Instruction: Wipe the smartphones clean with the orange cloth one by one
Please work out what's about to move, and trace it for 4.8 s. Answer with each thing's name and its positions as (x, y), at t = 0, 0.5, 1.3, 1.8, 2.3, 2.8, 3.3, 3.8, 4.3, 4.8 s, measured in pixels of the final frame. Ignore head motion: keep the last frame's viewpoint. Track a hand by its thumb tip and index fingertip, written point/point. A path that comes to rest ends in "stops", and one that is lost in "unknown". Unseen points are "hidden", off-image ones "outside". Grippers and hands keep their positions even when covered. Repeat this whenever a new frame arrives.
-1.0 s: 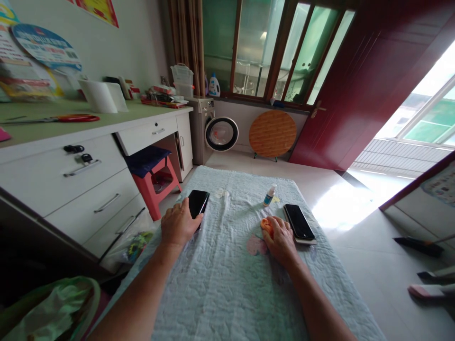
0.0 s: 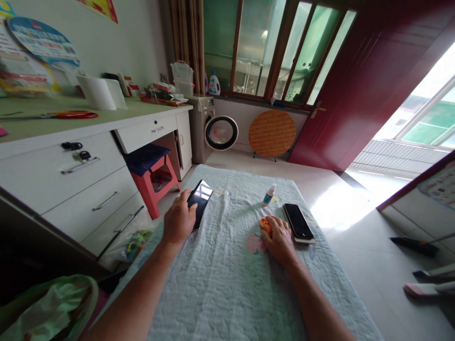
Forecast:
black smartphone: (198, 202) (234, 228) (237, 236) (238, 234) (238, 234) (238, 237) (242, 234) stops
orange cloth: (265, 225) (266, 225) (255, 228) (247, 234) (248, 215) (233, 209) (253, 212) (243, 208) (254, 210) (240, 205)
left hand: (193, 203)/(191, 191) (228, 228)/(231, 215) (232, 260)/(235, 224) (238, 258)/(233, 229) (238, 259)/(232, 232) (239, 258)/(232, 233) (243, 261)/(240, 229) (246, 259)/(241, 232) stops
right hand: (266, 230)/(264, 219) (264, 226)/(261, 223) (256, 227)/(254, 223) (247, 236)/(240, 234) (249, 216)/(244, 218) (234, 211)/(230, 214) (253, 211)/(250, 215) (243, 208)/(241, 212) (252, 209)/(252, 212) (239, 208)/(238, 210)

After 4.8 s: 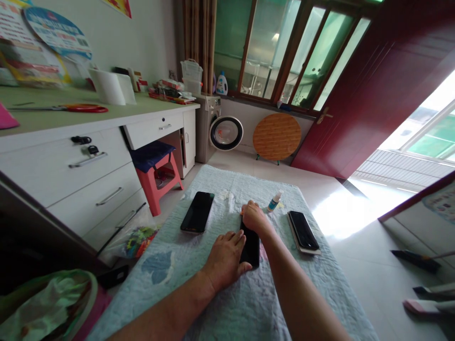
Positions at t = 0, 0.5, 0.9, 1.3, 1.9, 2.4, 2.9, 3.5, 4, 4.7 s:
orange cloth: (244, 209) (259, 217) (261, 230) (263, 247) (258, 253) (255, 220) (241, 211) (252, 210) (242, 208) (238, 223)
left hand: (251, 266)/(248, 239) (254, 266)/(247, 237) (253, 266)/(247, 237) (253, 265)/(246, 237) (250, 263)/(245, 237) (242, 261)/(245, 240) (240, 260)/(245, 242) (246, 263)/(245, 243) stops
right hand: (244, 213)/(243, 215) (260, 216)/(259, 221) (261, 228)/(260, 232) (263, 250)/(263, 259) (261, 257)/(255, 256) (256, 221)/(252, 222) (243, 213)/(238, 214) (253, 213)/(249, 215) (244, 212)/(240, 214) (239, 226)/(236, 229)

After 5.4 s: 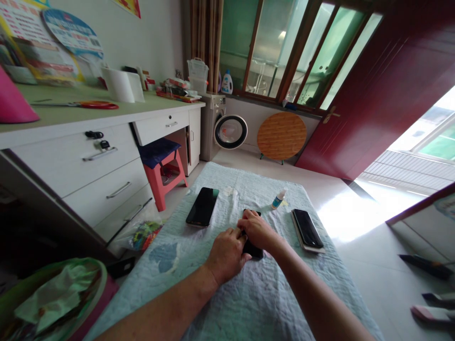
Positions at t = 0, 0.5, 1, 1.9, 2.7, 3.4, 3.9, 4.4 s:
black smartphone: (252, 237) (253, 236) (252, 233) (251, 231) (250, 234) (251, 233) (251, 233) (251, 227)
orange cloth: (242, 228) (242, 212) (255, 207) (251, 237) (248, 223) (249, 210) (256, 212) (240, 242)
left hand: (250, 257)/(248, 239) (251, 257)/(248, 240) (252, 257)/(249, 240) (246, 254)/(247, 239) (242, 253)/(246, 244) (242, 253)/(245, 244) (242, 253)/(245, 242) (242, 252)/(242, 216)
right hand: (242, 232)/(241, 234) (244, 214)/(240, 218) (258, 210)/(253, 212) (259, 237)/(250, 241) (252, 226)/(246, 229) (248, 221)/(244, 211) (258, 220)/(249, 215) (248, 246)/(237, 253)

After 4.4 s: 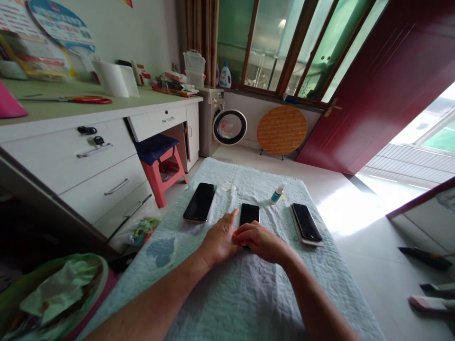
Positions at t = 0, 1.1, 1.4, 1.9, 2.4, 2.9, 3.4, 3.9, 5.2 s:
orange cloth: (238, 237) (254, 246) (259, 220) (248, 235) (257, 216) (253, 208) (248, 204) (258, 205) (262, 222)
left hand: (240, 247)/(240, 211) (241, 247)/(246, 228) stops
right hand: (246, 241)/(235, 248) (261, 248)/(255, 257) (261, 223)/(254, 226) (255, 240)/(246, 247) (259, 222)/(249, 217) (255, 212)/(247, 213) (251, 210)/(242, 208) (260, 207)/(255, 208) (266, 223)/(260, 223)

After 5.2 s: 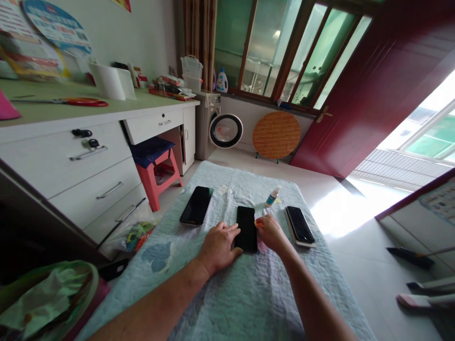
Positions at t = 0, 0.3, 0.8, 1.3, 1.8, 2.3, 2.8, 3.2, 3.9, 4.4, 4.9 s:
orange cloth: (257, 224) (259, 240) (259, 230) (236, 239) (252, 225) (243, 246) (248, 249) (233, 243) (237, 247) (249, 249) (260, 249)
left hand: (241, 252)/(242, 232) (240, 251)/(241, 231) (243, 251)/(241, 230) (240, 248)/(239, 224) (240, 249)/(239, 224) (236, 248)/(241, 230) (232, 243)/(241, 230) (230, 237)/(242, 230) (231, 239)/(242, 230) (230, 247)/(241, 229) (236, 251)/(241, 229)
right hand: (261, 226)/(255, 226) (262, 242)/(259, 250) (258, 234)/(255, 232) (241, 240)/(234, 246) (256, 231)/(248, 231) (249, 249)/(242, 255) (252, 251)/(247, 250) (237, 248)/(232, 249) (241, 249)/(237, 250) (252, 251)/(247, 251) (265, 251)/(261, 251)

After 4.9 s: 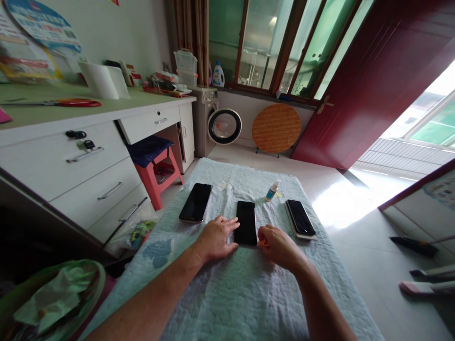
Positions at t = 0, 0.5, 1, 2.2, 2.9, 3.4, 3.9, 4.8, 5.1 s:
orange cloth: (260, 242) (242, 244) (246, 244) (243, 242) (254, 239) (242, 243) (240, 242) (248, 235) (250, 222)
left hand: (236, 246)/(241, 224) (233, 243)/(241, 225) (231, 242)/(241, 224) (236, 243)/(240, 224) (236, 242)/(241, 225) (232, 234)/(242, 225) (232, 235)/(242, 226) (239, 246)/(241, 225) (239, 243)/(241, 225)
right hand: (265, 244)/(261, 245) (244, 242)/(241, 245) (249, 243)/(246, 245) (245, 242)/(241, 247) (255, 239)/(252, 239) (245, 243)/(240, 245) (242, 242)/(238, 243) (251, 236)/(247, 240) (251, 224)/(245, 226)

